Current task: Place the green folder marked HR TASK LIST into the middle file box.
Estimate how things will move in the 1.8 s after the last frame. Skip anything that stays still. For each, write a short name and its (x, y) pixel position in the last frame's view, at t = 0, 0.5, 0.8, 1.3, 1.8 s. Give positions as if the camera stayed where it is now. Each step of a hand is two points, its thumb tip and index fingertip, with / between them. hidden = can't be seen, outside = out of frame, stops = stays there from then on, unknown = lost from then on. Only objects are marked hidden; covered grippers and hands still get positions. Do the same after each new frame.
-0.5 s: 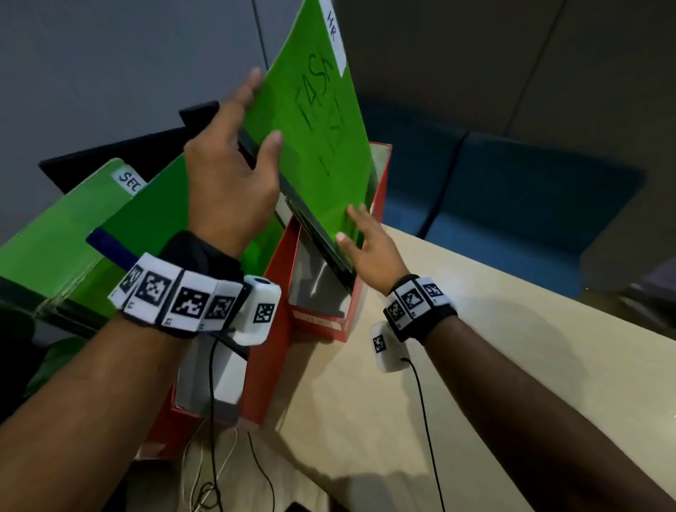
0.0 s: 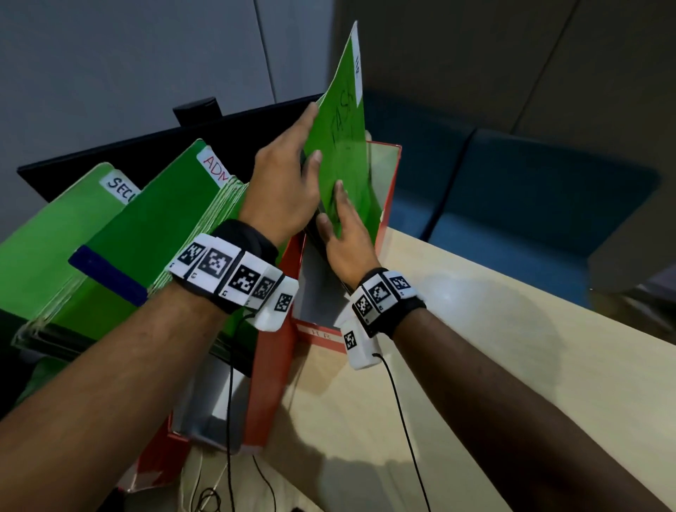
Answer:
green folder marked HR TASK LIST: (342, 148) (340, 187) (346, 199) (345, 202) (345, 205)
left hand: (317, 151)/(308, 98) (311, 193)/(306, 156) (310, 199)/(308, 181) (306, 218)/(305, 198) (303, 214)/(303, 198)
right hand: (319, 215)/(339, 182) (307, 232)/(330, 201) (309, 240)/(337, 214) (322, 252)/(335, 220) (344, 268)/(343, 234)

